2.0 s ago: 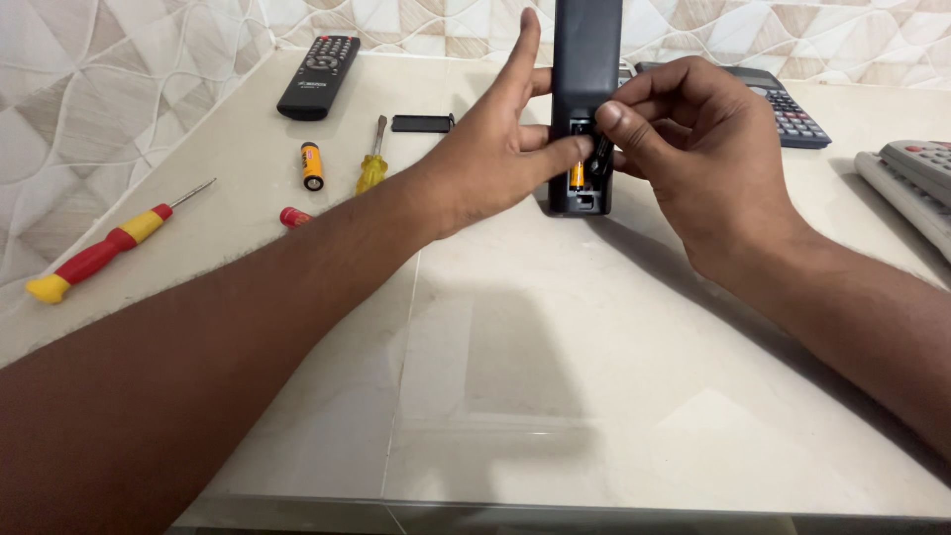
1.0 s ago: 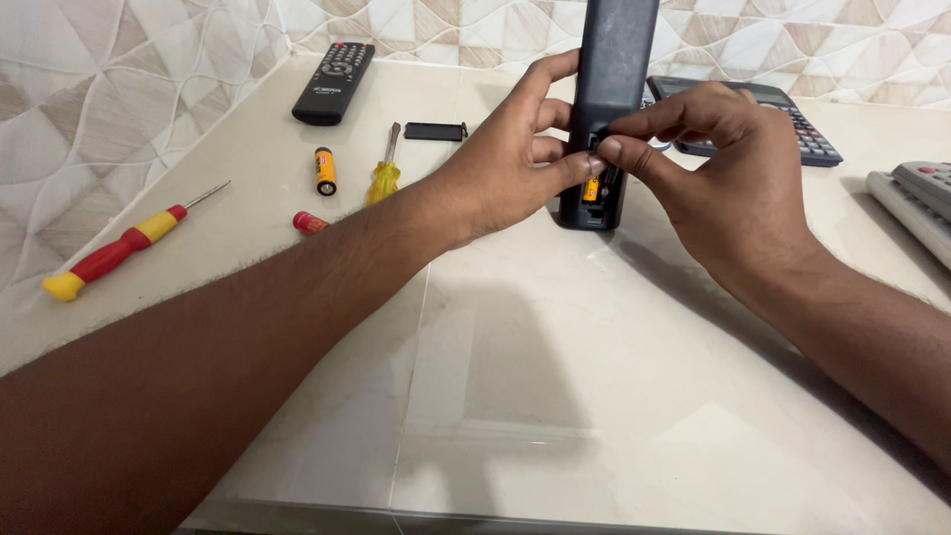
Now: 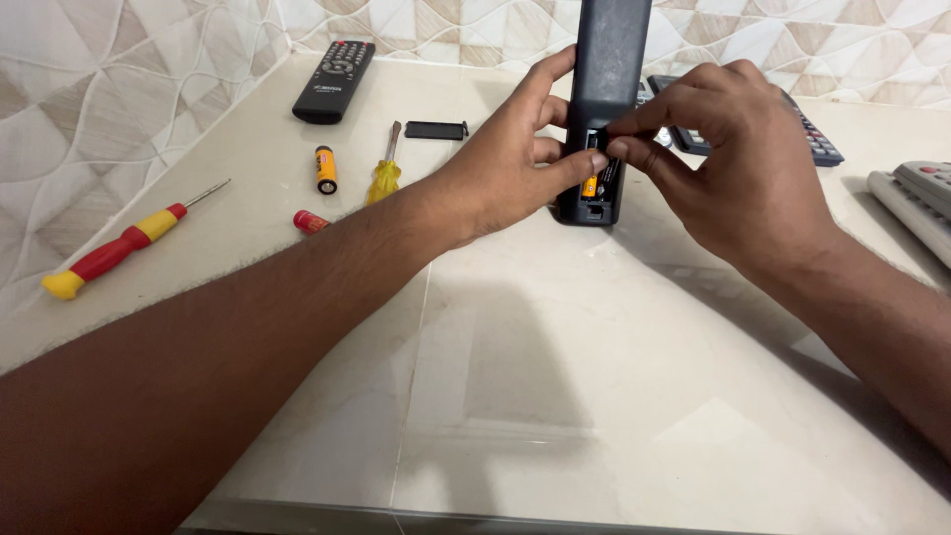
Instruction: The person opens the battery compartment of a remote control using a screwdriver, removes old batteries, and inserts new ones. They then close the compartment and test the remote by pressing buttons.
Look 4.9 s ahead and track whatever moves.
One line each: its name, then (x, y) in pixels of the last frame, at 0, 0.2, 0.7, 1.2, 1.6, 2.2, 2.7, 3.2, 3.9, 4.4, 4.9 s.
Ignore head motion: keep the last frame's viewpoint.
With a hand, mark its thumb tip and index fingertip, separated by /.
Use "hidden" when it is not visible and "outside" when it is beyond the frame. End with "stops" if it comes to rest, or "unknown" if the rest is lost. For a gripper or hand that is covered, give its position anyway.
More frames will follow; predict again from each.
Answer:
black LED TV remote: (605, 97) (609, 96) (607, 97) (605, 98) (600, 95) (604, 97) (606, 98) (602, 96) (585, 88) stops
black battery with red tip: (611, 166) (609, 165) (608, 161) (605, 162) (603, 162) (606, 160) (605, 164) (605, 164) (600, 149) stops
left hand: (599, 164)/(577, 45) (604, 175)/(581, 45) (602, 174)/(579, 47) (601, 175)/(577, 48) (597, 171)/(571, 48) (599, 171)/(573, 48) (600, 173)/(583, 43) (596, 172)/(575, 53) (593, 136)/(553, 51) (585, 136)/(555, 63) (591, 140)/(552, 50)
right hand: (615, 157)/(628, 143) (613, 163)/(630, 148) (622, 158)/(636, 138) (621, 156)/(633, 140) (610, 162)/(630, 139) (624, 136)/(584, 123) (623, 134)/(592, 126) (612, 135)/(592, 115) (602, 165)/(591, 131) (603, 165)/(581, 140) (600, 161)/(577, 143)

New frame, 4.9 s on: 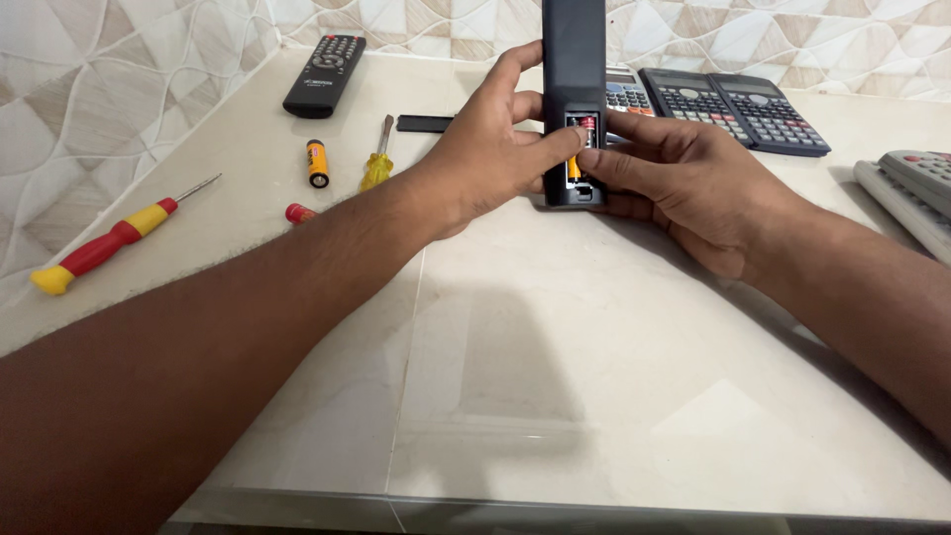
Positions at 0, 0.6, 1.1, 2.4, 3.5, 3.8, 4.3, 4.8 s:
black LED TV remote: (574, 83) (568, 76) (564, 68) (601, 108) (599, 95) (608, 100) (603, 101) (613, 96)
orange battery: (574, 159) (579, 134) (570, 126) hidden hidden hidden hidden hidden
black battery with red tip: (588, 147) (592, 129) (586, 123) hidden hidden hidden hidden hidden
left hand: (580, 134)/(541, 44) (551, 104)/(534, 34) (542, 87)/(533, 16) (600, 108)/(549, 43) (587, 116)/(535, 32) (596, 120)/(544, 35) (595, 120)/(540, 35) (598, 112)/(545, 34)
right hand: (589, 155)/(567, 137) (603, 147)/(601, 87) (610, 135)/(603, 79) (651, 108)/(600, 125) (644, 114)/(596, 131) (652, 102)/(603, 128) (644, 109)/(595, 130) (660, 88)/(603, 118)

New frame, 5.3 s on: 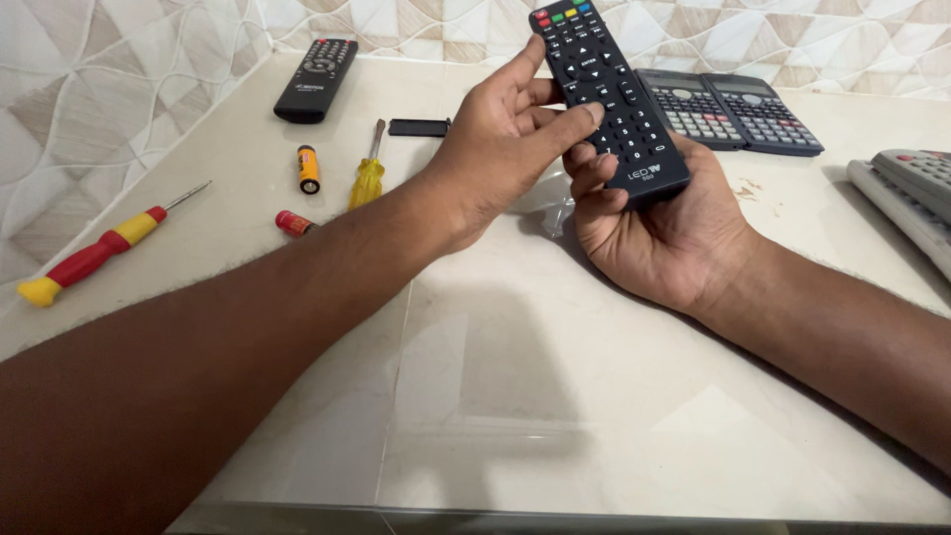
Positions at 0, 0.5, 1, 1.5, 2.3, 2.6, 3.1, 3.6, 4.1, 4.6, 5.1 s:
black LED TV remote: (606, 98) (585, 95) (521, 88) (523, 91) (533, 90) (539, 93) (534, 93) (536, 103) (537, 103) (523, 100) (529, 90)
left hand: (594, 113)/(541, 33) (568, 90)/(537, 22) (496, 62)/(475, 25) (499, 57)/(520, 43) (525, 75)/(474, 12) (531, 75)/(489, 12) (528, 82)/(489, 27) (528, 82)/(496, 29) (533, 80)/(532, 40) (517, 77)/(480, 38) (519, 64)/(494, 21)
right hand: (634, 122)/(592, 131) (585, 143)/(558, 139) (515, 118)/(503, 116) (511, 112)/(501, 110) (583, 94)/(538, 114) (580, 97)/(545, 123) (577, 100)/(536, 117) stops

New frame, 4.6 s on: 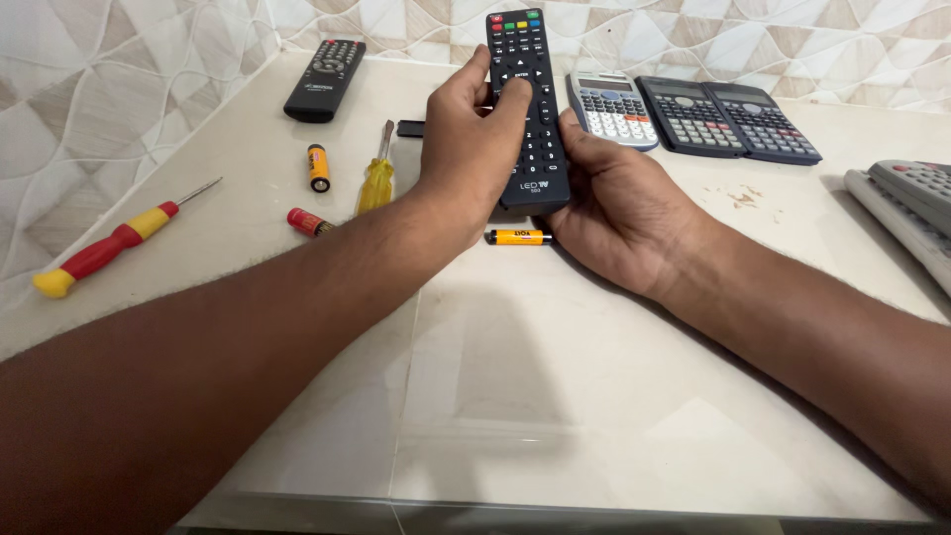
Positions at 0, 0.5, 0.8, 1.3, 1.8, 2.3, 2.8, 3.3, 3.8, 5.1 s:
black LED TV remote: (528, 108) (534, 99) (555, 100) (568, 99) (568, 119) (572, 177) (566, 185) stops
black battery cover: (412, 129) (412, 129) (412, 129) (412, 129) (412, 129) (412, 129) (412, 129) (412, 129) (452, 128) (580, 133)
orange battery: (519, 236) (519, 236) (519, 236) (519, 236) (519, 236) (519, 236) (515, 241) (435, 178) hidden hidden
left hand: (522, 86)/(486, 47) (524, 73)/(500, 30) (529, 79)/(530, 49) (552, 91)/(546, 68) (560, 124)/(542, 103) (568, 167)/(519, 166) (509, 252)/(487, 219) (427, 186)/(393, 159) (448, 137)/(444, 127) (577, 112)/(570, 90)
right hand: (577, 111)/(540, 117) (582, 113)/(543, 121) (598, 113)/(557, 112) (598, 99)/(568, 109) (599, 127)/(580, 129) (596, 168)/(591, 168) (599, 138)/(600, 154) (593, 140)/(597, 157) (594, 134)/(598, 155) (588, 122)/(558, 117)

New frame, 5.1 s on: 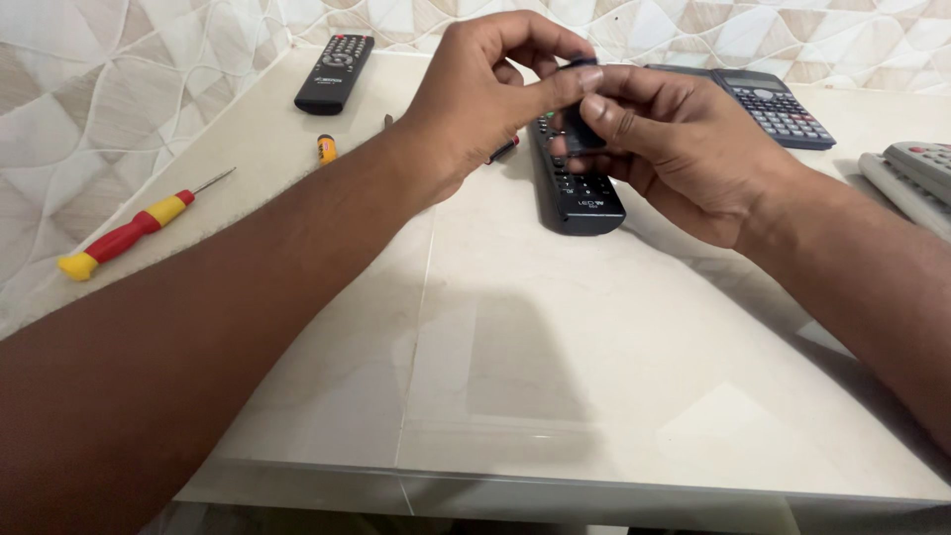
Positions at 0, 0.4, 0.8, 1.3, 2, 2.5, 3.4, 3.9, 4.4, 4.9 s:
black LED TV remote: (576, 169) (576, 169) (568, 149) (548, 122) (551, 106) (552, 101) (547, 107) (535, 118) (535, 123) (525, 110)
black battery cover: (581, 107) (664, 97) (649, 113) (650, 93) (596, 133) (585, 116) (596, 113) (560, 135) (554, 128) (542, 116)
left hand: (581, 91)/(574, 70) (548, 131)/(499, 118) (596, 147)/(547, 148) (584, 91)/(567, 137) (568, 89)/(572, 121) (553, 73)/(571, 126) (549, 67)/(565, 135) (537, 73)/(553, 127) (537, 76)/(555, 131) (519, 62)/(543, 113)
right hand: (592, 101)/(562, 98) (634, 109)/(633, 124) (602, 134)/(623, 124) (605, 106)/(618, 103) (613, 87)/(595, 105) (613, 97)/(597, 105) (625, 80)/(593, 92) (580, 135)/(564, 124) (569, 145)/(576, 89) (560, 144)/(545, 95)

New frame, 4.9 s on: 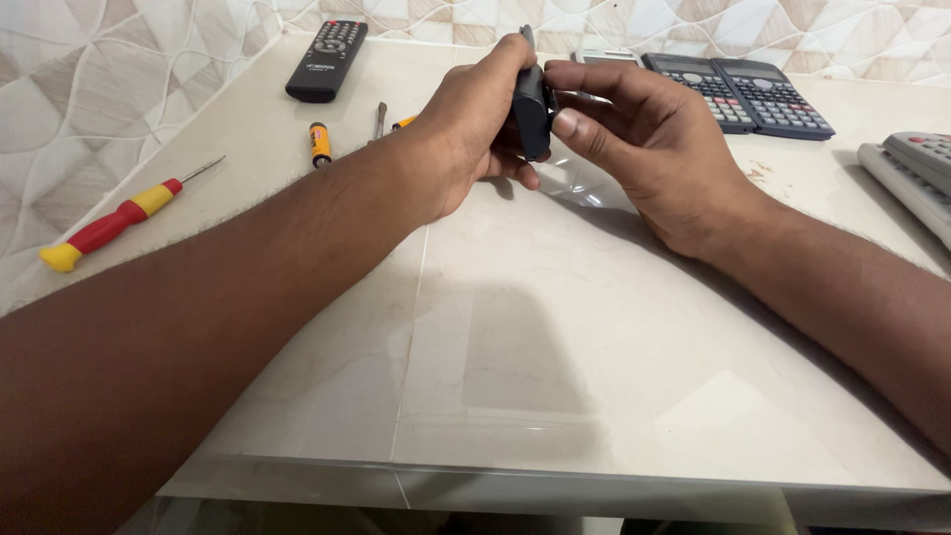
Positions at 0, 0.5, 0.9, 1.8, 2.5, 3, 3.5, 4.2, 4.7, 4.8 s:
black LED TV remote: (530, 97) (529, 92) (535, 89) (548, 75) (552, 42) (545, 47) (545, 42) stops
black battery cover: (548, 101) (556, 86) (551, 95) (558, 91) (565, 80) stops
left hand: (524, 47)/(548, 100) (526, 41)/(548, 97) (527, 47)/(552, 99) (524, 54)/(556, 94) (521, 46)/(584, 78) (521, 42)/(566, 67) (521, 41)/(562, 56) (527, 45)/(552, 54) (527, 45)/(564, 62) (528, 37)/(563, 61)
right hand: (565, 131)/(551, 81) (572, 113)/(562, 72) (555, 126)/(552, 87) (566, 100)/(589, 77) (562, 111)/(584, 63) (552, 133)/(560, 89) (570, 127)/(575, 96) (569, 125)/(574, 90) (558, 126)/(568, 98) (560, 129)/(572, 104)

